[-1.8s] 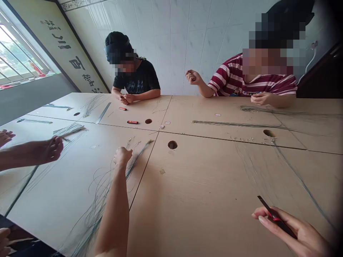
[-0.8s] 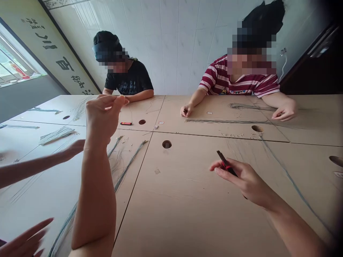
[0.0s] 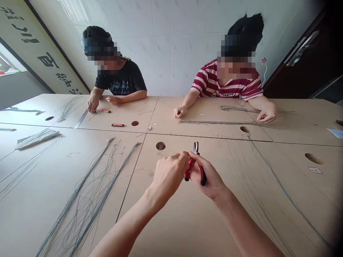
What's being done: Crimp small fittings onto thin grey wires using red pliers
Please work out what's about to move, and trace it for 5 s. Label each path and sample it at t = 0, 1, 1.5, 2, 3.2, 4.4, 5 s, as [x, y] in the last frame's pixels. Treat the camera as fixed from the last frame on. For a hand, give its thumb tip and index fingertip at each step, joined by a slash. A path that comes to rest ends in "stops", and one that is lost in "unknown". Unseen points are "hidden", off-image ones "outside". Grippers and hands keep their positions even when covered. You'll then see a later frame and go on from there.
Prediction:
red and black pliers: [196, 161] [207, 146] [222, 140] [223, 140] [210, 149] stops
thin grey wire: hidden hidden hidden [180, 233] [181, 195] [182, 196] [185, 189]
left hand: [185, 159]/[185, 168] outside unknown
right hand: [188, 152]/[189, 156] [195, 146]/[198, 148] [208, 137]/[211, 142] [209, 137]/[211, 143] [196, 147]/[196, 154] [196, 148]/[197, 154] [198, 150]/[199, 154]

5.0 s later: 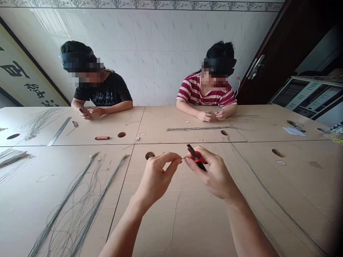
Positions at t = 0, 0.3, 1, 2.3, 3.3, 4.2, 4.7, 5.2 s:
red and black pliers: [197, 157] [195, 158] [196, 157] [196, 159] [196, 159] [190, 156] stops
thin grey wire: [177, 200] [177, 199] [178, 198] [178, 200] [177, 202] [175, 208] [176, 199] [176, 198]
left hand: [178, 160]/[184, 165] [179, 160]/[184, 165] [180, 161]/[184, 165] [181, 163]/[185, 166] [176, 157]/[180, 160] [174, 164]/[186, 158] [171, 159]/[178, 156] [180, 156]/[185, 157]

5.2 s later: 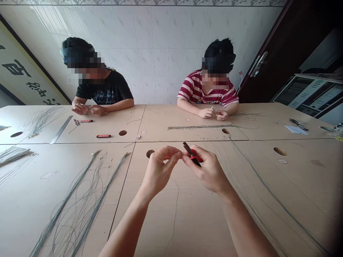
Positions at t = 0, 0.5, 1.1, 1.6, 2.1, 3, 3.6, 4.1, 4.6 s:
red and black pliers: [192, 154] [191, 155] [191, 154] [191, 154] [198, 151] [213, 146] [215, 150] [214, 148] [201, 154]
thin grey wire: [177, 194] [178, 195] [178, 196] [177, 195] [178, 199] hidden hidden hidden [171, 152]
left hand: [181, 153]/[185, 155] [179, 154]/[182, 161] [181, 157]/[182, 164] [178, 153]/[180, 159] [185, 157]/[188, 163] [168, 158]/[170, 186] [185, 138]/[196, 149] [217, 201]/[217, 235] [131, 130]/[145, 126]
right hand: [183, 155]/[186, 160] [182, 156]/[189, 162] [183, 154]/[190, 162] [181, 156]/[183, 161] [186, 152]/[189, 159] [205, 141]/[206, 146] [203, 148]/[202, 158] [207, 145]/[208, 149] [191, 151]/[191, 158]

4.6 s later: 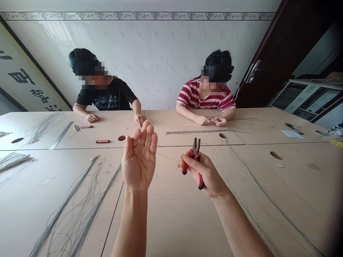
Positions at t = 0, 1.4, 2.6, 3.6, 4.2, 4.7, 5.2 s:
red and black pliers: [195, 158] [204, 156] [195, 158] [193, 162] [191, 162] [190, 162] [197, 164]
thin grey wire: [166, 157] [177, 147] [183, 155] [158, 191] [157, 191] [157, 192] [156, 188]
left hand: [129, 136]/[141, 132] [146, 141]/[156, 156] [176, 159]/[178, 156] [176, 158]/[176, 163] [176, 159]/[175, 164] [177, 160]/[175, 164] [170, 156]/[169, 161]
right hand: [185, 156]/[186, 163] [192, 152]/[193, 157] [186, 158]/[187, 160] [184, 161]/[185, 163] [185, 163]/[185, 165] [183, 163]/[182, 165] [197, 163]/[197, 166]

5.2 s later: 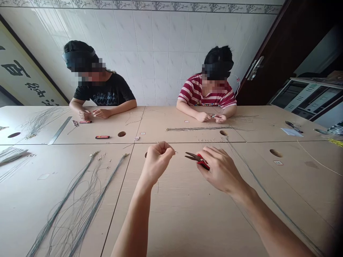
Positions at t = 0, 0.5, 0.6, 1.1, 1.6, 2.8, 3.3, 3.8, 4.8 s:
red and black pliers: [199, 160] [194, 160] [194, 160] [193, 159] [194, 160] [198, 163] [198, 172] [199, 169] [200, 172]
thin grey wire: [158, 184] [160, 185] [160, 185] [161, 186] hidden [179, 153] [178, 165] [179, 162] [183, 170]
left hand: [171, 152]/[171, 157] [173, 152]/[173, 157] [174, 152]/[172, 157] [175, 152]/[173, 157] [175, 153]/[174, 158] [157, 135]/[160, 145] [169, 137]/[158, 150] [175, 138]/[171, 150] [176, 170]/[169, 175]
right hand: [199, 160]/[199, 162] [197, 162]/[199, 166] [197, 162]/[198, 166] [196, 163]/[198, 166] [197, 163]/[201, 167] [201, 167]/[209, 171] [205, 177]/[210, 180] [206, 174]/[209, 177] [209, 174]/[212, 177]

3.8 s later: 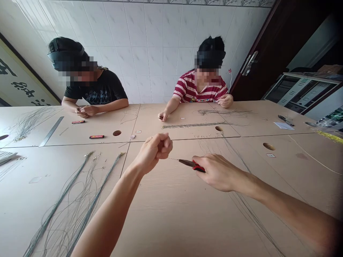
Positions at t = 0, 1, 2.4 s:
red and black pliers: [194, 165] [195, 168] [205, 159]
thin grey wire: [174, 159] [178, 167] [155, 155]
left hand: [169, 135]/[164, 148] [171, 167]/[163, 173] [147, 154]/[144, 164]
right hand: [200, 170]/[203, 173] [204, 170]/[206, 173] [206, 164]/[206, 166]

